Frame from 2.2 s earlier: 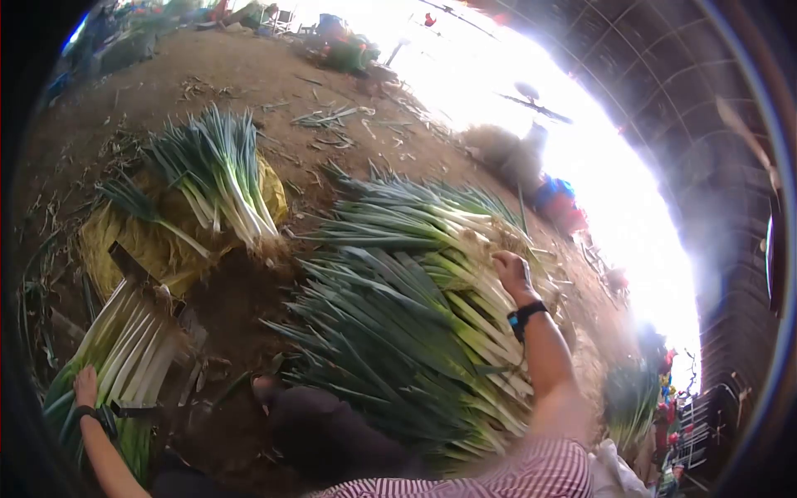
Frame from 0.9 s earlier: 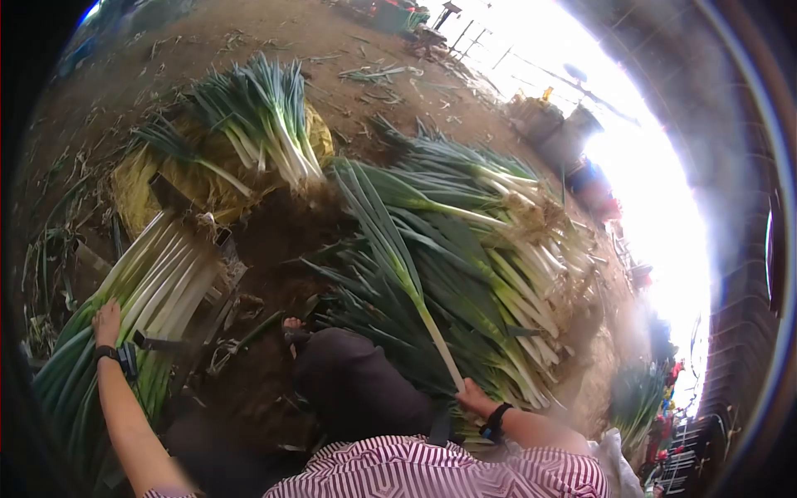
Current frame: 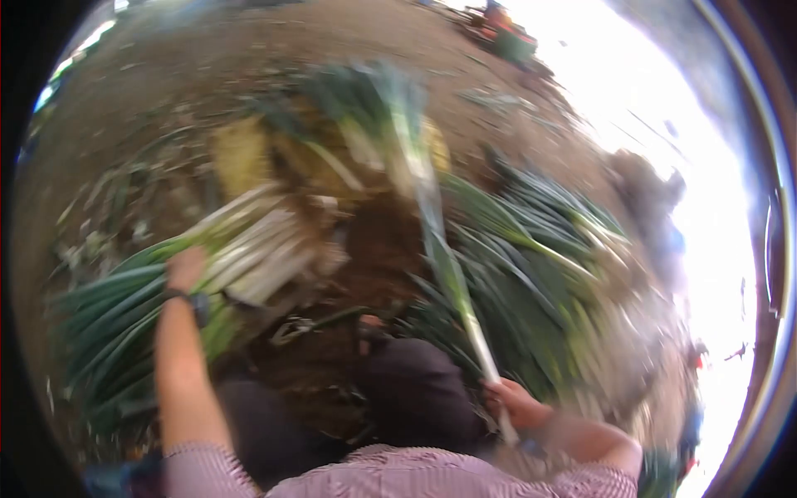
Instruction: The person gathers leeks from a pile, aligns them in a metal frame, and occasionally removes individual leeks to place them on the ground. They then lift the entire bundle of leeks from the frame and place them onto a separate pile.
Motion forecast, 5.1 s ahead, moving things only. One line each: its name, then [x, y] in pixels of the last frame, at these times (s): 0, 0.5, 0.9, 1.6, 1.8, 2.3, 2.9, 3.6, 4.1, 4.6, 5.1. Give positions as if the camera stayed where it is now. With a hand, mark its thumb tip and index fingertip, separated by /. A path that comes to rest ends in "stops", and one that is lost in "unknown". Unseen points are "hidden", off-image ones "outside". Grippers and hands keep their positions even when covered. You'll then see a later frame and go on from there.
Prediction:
long leek with white stalk: [451, 280] [449, 209] [163, 109] [157, 267] [165, 270] [168, 269] [140, 277] [145, 270] [147, 265] [155, 266] [139, 273]
left hand: [200, 253]/[198, 256] [203, 256]/[204, 257] [206, 257]/[207, 258] [204, 257]/[204, 256] [205, 257]/[206, 258] [205, 258]/[204, 263] [210, 260]/[201, 252] [204, 252]/[198, 244] [204, 265]/[195, 266] [203, 271]/[187, 266] [167, 254]/[162, 243]
right hand: [487, 382]/[488, 389] [481, 364]/[478, 362] [256, 219]/[263, 207] [226, 230]/[227, 220] [240, 226]/[239, 216] [253, 222]/[254, 213] [167, 269]/[165, 256] [172, 258]/[168, 253] [177, 256]/[173, 250] [182, 261]/[177, 252] [183, 256]/[180, 252]

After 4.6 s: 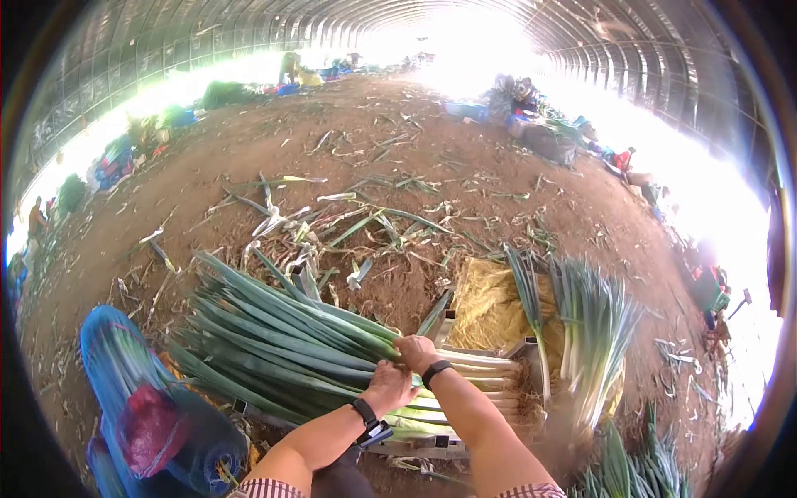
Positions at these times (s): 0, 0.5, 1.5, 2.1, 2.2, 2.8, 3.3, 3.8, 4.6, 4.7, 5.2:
left hand: [418, 390]/[405, 373] [400, 352]/[401, 339] [396, 355]/[400, 345] [406, 359]/[402, 339] [413, 362]/[409, 339] [429, 366]/[421, 345] [430, 358]/[422, 347] stops
right hand: [398, 359]/[399, 348] [404, 358]/[403, 352] [438, 376]/[451, 358] [462, 419]/[474, 392] [462, 418]/[474, 391] [470, 398]/[483, 377] [477, 389]/[490, 371] [484, 364]/[482, 361] [493, 366]/[493, 358] [494, 364]/[493, 353] [494, 360]/[494, 356]

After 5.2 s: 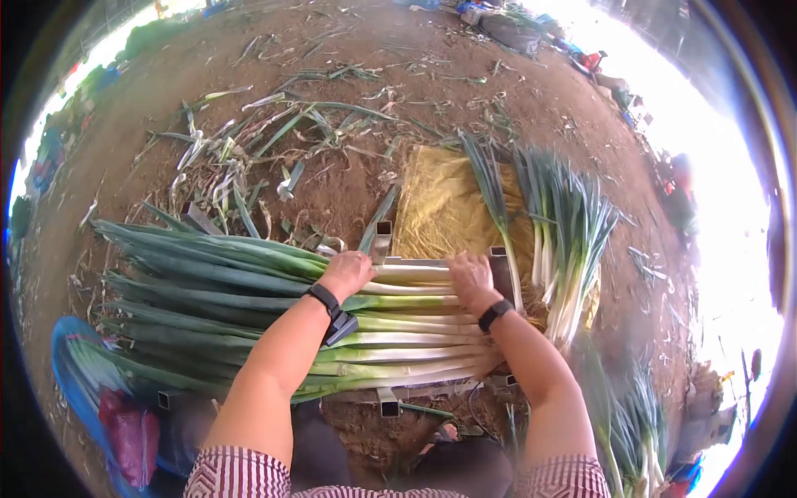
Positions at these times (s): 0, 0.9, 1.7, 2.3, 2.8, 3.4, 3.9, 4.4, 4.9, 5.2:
left hand: [375, 273]/[362, 269] [381, 272]/[362, 270] [382, 298]/[362, 266] [381, 297]/[363, 267] [382, 297]/[363, 268] [380, 302]/[364, 265] [380, 299]/[362, 264] [379, 297]/[362, 265] [378, 297]/[361, 267] [373, 296]/[363, 266]
right hand: [453, 276]/[453, 270] [460, 292]/[459, 287] [476, 314]/[472, 311] [467, 324]/[468, 319] [358, 332]/[357, 311] [398, 303]/[403, 305] [463, 314]/[464, 312] [421, 289]/[419, 262] [422, 297]/[423, 276] [420, 297]/[422, 278]

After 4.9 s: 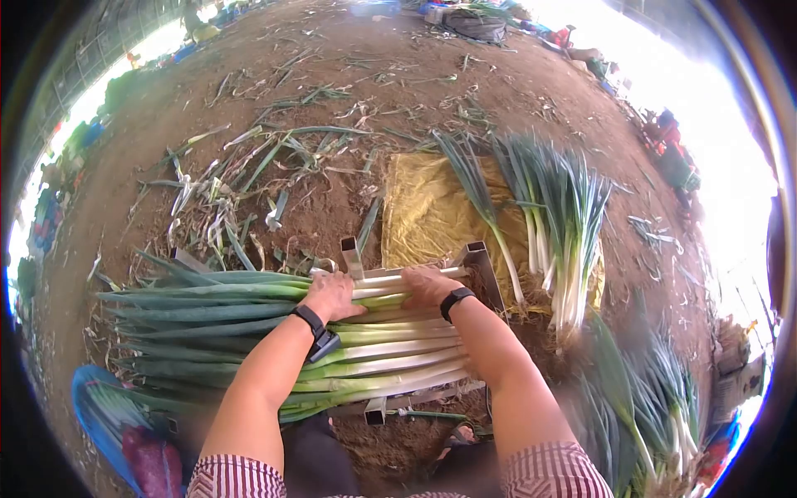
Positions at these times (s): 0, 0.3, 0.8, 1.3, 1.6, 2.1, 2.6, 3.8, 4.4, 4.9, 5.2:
leek with broad green leaves: [629, 420] [629, 420] [629, 420] [629, 420] [629, 420] [629, 420] [629, 420] [629, 420] [627, 423] [655, 377] [636, 264]
left hand: [363, 310]/[343, 284] [359, 311]/[347, 282] [356, 309]/[356, 284] [364, 312]/[343, 288] [361, 309]/[341, 294] [355, 309]/[341, 282] [354, 303]/[340, 281] [347, 308]/[340, 276] [344, 305]/[339, 277] [362, 314]/[354, 292] [364, 316]/[344, 283]
right hand: [407, 305]/[406, 283] [407, 304]/[407, 285] [607, 403]/[607, 389] [484, 284]/[477, 271] [454, 284]/[446, 270] [481, 269]/[485, 258] [480, 269]/[484, 265] [495, 289]/[495, 282] [634, 436]/[636, 433] [657, 389]/[658, 389] [646, 312]/[652, 290]

